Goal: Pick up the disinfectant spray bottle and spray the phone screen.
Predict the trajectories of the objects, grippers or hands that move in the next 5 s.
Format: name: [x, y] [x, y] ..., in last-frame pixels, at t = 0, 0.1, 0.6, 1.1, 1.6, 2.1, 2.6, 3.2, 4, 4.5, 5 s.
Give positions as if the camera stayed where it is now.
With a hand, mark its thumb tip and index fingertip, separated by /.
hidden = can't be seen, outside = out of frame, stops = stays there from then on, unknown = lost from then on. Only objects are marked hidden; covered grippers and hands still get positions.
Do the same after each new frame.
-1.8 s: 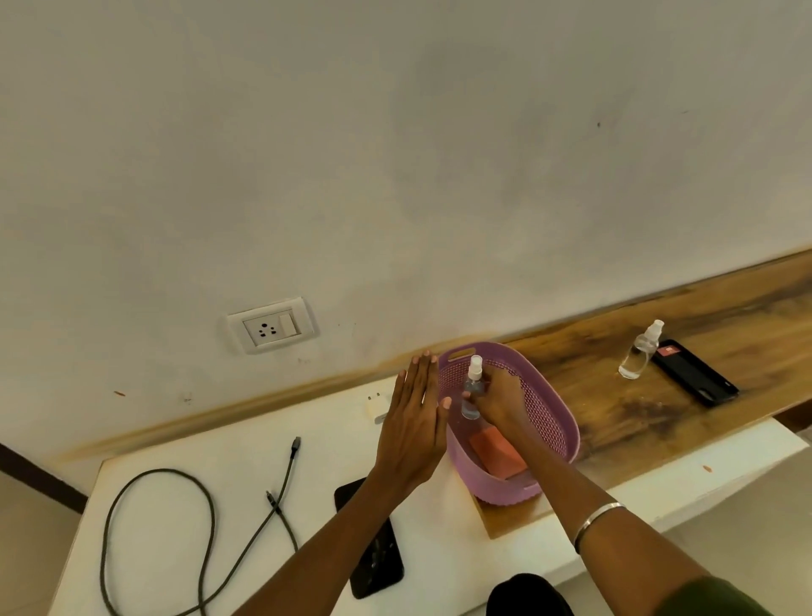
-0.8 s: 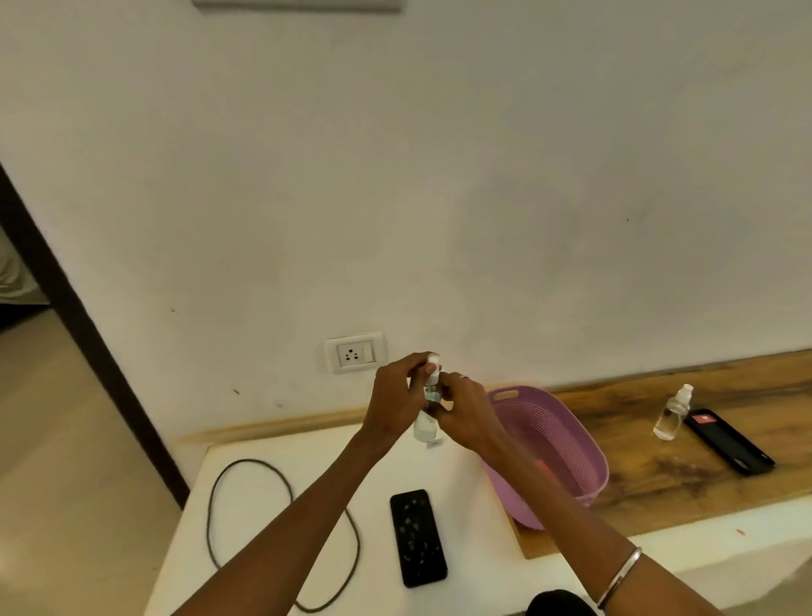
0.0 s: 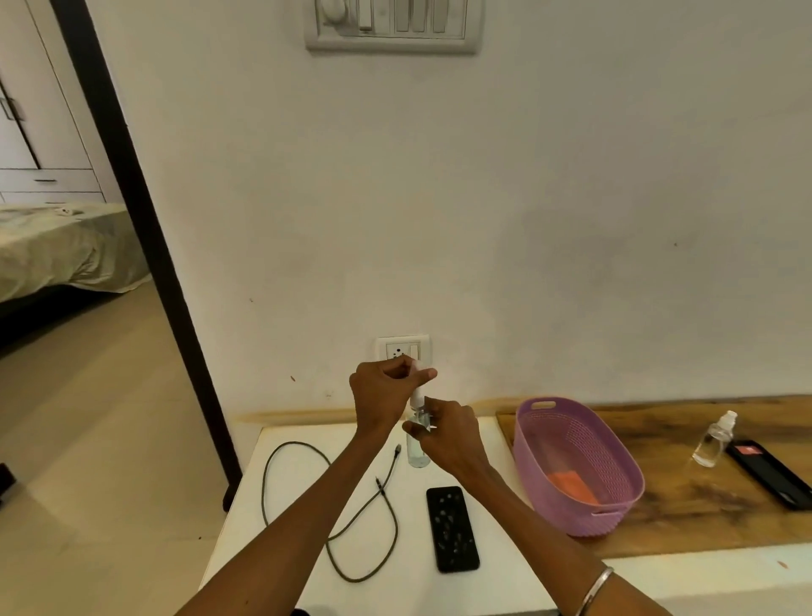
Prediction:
clear spray bottle with bluish liquid: [417, 429] [417, 431] [469, 442] [526, 452] [526, 467] [521, 463] [496, 464] [485, 497] [502, 520] [519, 515] [520, 474]
small clear bottle cap: [416, 368] [418, 367] [438, 388] [482, 452] [487, 486] hidden hidden hidden [489, 479] stops
left hand: [434, 372]/[422, 370] [433, 372]/[422, 365] [449, 396]/[442, 388] [492, 459]/[486, 453] [491, 483]/[487, 474] [494, 482]/[481, 452] [446, 481]/[443, 457] [450, 572]/[437, 481] [450, 576]/[435, 478] [449, 576]/[435, 478] [474, 519]/[450, 473]
right hand: [403, 418]/[415, 405] [405, 422]/[416, 408] [457, 438]/[468, 420] [515, 452]/[527, 432] [516, 471]/[529, 452] [510, 466]/[523, 444] [492, 452]/[503, 412] [473, 476]/[483, 446] [488, 515]/[489, 493] [500, 504]/[510, 468] [502, 459]/[514, 456]

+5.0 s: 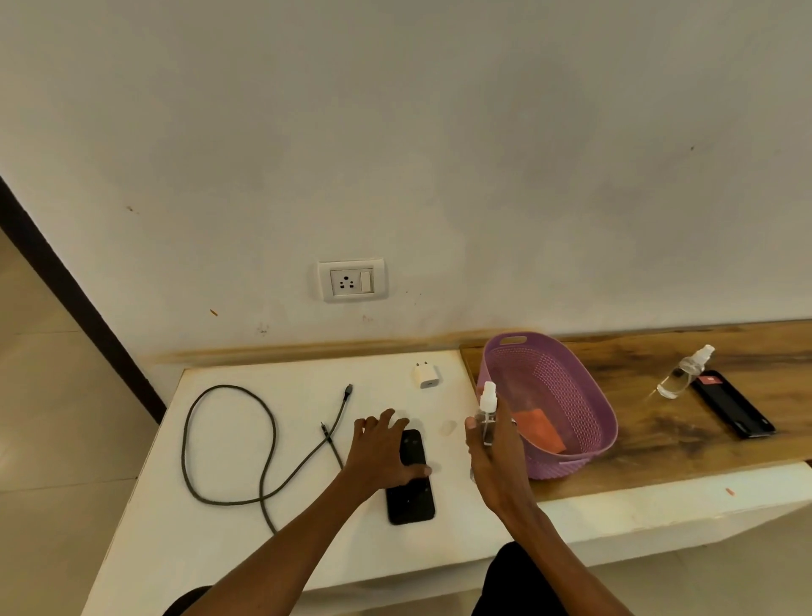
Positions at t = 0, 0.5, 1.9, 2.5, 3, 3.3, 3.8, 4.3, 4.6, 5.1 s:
clear spray bottle with bluish liquid: [486, 429] [496, 397] [453, 421] [437, 432] [401, 464] [405, 458] [402, 466] [412, 451] [411, 444] [496, 357]
small clear bottle cap: [448, 427] [448, 427] [447, 353] [429, 360] [400, 370] [406, 357] [399, 367] [409, 355] [410, 355] [495, 304]
left hand: [430, 468]/[406, 416] [453, 423]/[453, 406] [446, 357]/[457, 342] [424, 363]/[441, 351] [388, 366]/[421, 364] [404, 350]/[417, 341] [397, 352]/[421, 357] [414, 347]/[424, 341] [397, 343]/[430, 343] [388, 361]/[409, 347]
right hand: [467, 416]/[480, 404] [478, 395]/[491, 374] [425, 404]/[444, 373] [415, 402]/[418, 372] [388, 407]/[385, 381] [390, 395]/[385, 385] [384, 398]/[383, 388] [393, 388]/[390, 377] [391, 389]/[393, 372] [475, 337]/[481, 323]

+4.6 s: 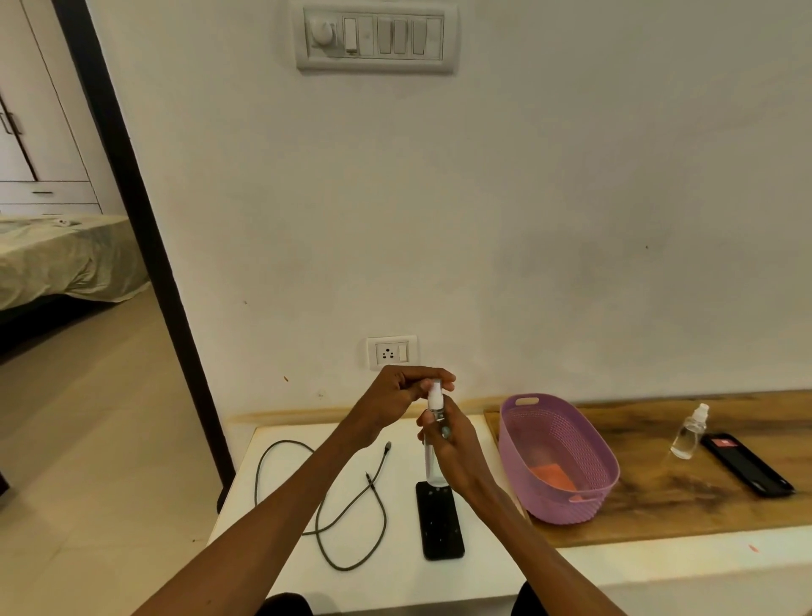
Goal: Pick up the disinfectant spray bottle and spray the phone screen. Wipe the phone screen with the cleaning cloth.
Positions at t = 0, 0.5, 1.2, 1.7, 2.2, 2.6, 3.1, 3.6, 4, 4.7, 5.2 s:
clear spray bottle with bluish liquid: [436, 434] [492, 388] [533, 415] [532, 424] stops
small clear bottle cap: [435, 386] [495, 356] [539, 391] [540, 402] stops
orange cleaning cloth: [553, 476] [553, 476] [553, 476] [553, 476] [553, 476] [548, 475] [553, 448] [506, 400] [443, 451] [433, 487] [436, 491]
left hand: [427, 380]/[448, 379] [421, 402]/[436, 392] [423, 477]/[432, 464] [424, 496]/[423, 467] [427, 516]/[417, 468] [433, 547]/[418, 464] [434, 556]/[416, 469] [431, 567]/[412, 478] [433, 567]/[417, 477] [442, 555]/[408, 458] [442, 559]/[416, 459]
right hand: [424, 412]/[425, 402] [483, 382]/[487, 372] [527, 416]/[533, 408] [530, 429]/[536, 417] [555, 459]/[553, 453] [548, 474]/[548, 457] [555, 439]/[553, 445] [518, 409]/[520, 395] [449, 455]/[448, 450] [434, 503]/[441, 497] [440, 509]/[445, 515]

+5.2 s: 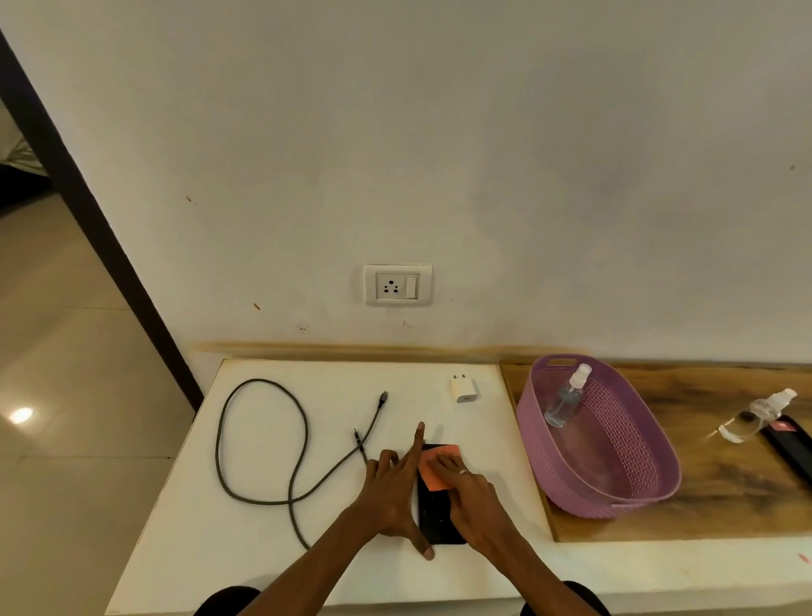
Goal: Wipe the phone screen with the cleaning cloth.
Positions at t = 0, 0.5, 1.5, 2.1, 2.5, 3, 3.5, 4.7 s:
orange cleaning cloth: [439, 466] [448, 455] [459, 549] [436, 537] [431, 483] [424, 463] [422, 469] [447, 533]
left hand: [442, 557]/[418, 428] [442, 555]/[424, 428] [439, 558]/[414, 428] [428, 541]/[409, 429] [439, 557]/[411, 429] stops
right hand: [441, 484]/[446, 488] [447, 470]/[453, 464] [449, 554]/[460, 529] [420, 543]/[453, 480] [455, 471]/[445, 457] [412, 494]/[408, 462] [408, 492]/[416, 457] [473, 600]/[457, 521]

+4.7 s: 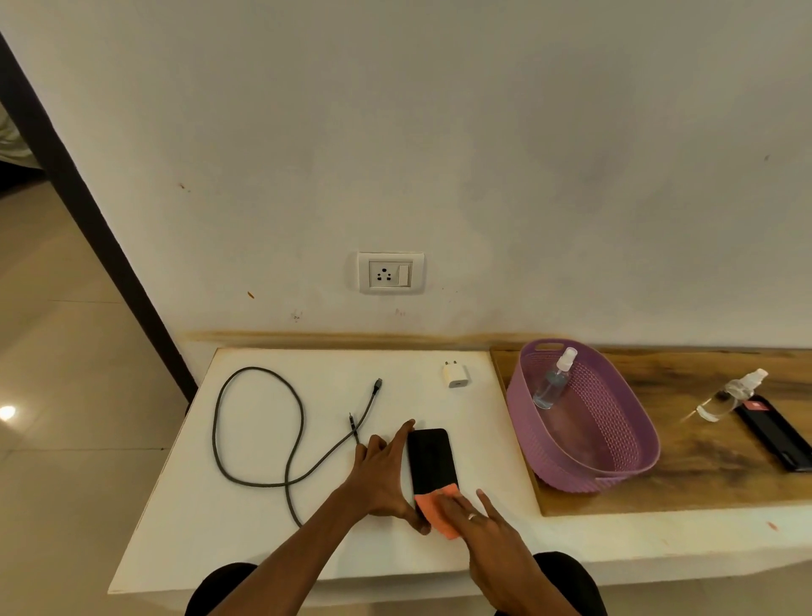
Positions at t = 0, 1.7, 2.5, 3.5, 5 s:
orange cleaning cloth: [440, 511] [425, 486] [444, 457] [430, 446] [440, 457]
right hand: [465, 572]/[449, 499] [431, 488]/[437, 456] [452, 486]/[445, 439] [422, 469]/[429, 428] [453, 483]/[441, 436]

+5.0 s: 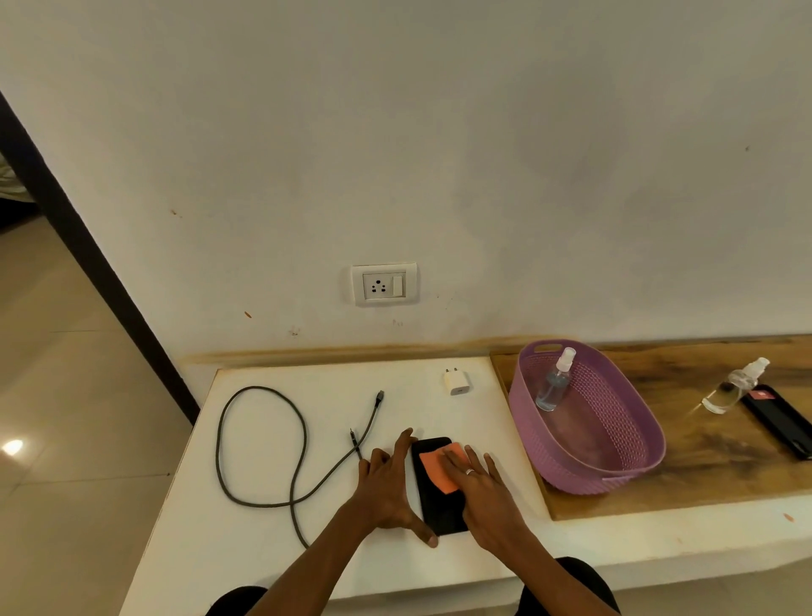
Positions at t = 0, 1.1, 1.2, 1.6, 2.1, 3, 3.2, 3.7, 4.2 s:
orange cleaning cloth: [445, 466] [441, 538] [441, 537] [435, 531] [422, 485] [435, 453] [437, 460] [455, 524] [465, 512]
left hand: [442, 542]/[410, 429] [430, 534]/[411, 432] [429, 534]/[411, 432] [428, 527]/[410, 433] [440, 542]/[412, 432] [442, 540]/[410, 428] [442, 540]/[410, 429] [444, 545]/[413, 432] [445, 545]/[411, 428]
right hand: [459, 492]/[445, 445] [458, 587]/[444, 505] [457, 572]/[449, 498] [434, 581]/[435, 474] [410, 561]/[406, 491] [429, 472]/[445, 438] [443, 488]/[442, 443] [476, 563]/[451, 503] [487, 523]/[464, 499]

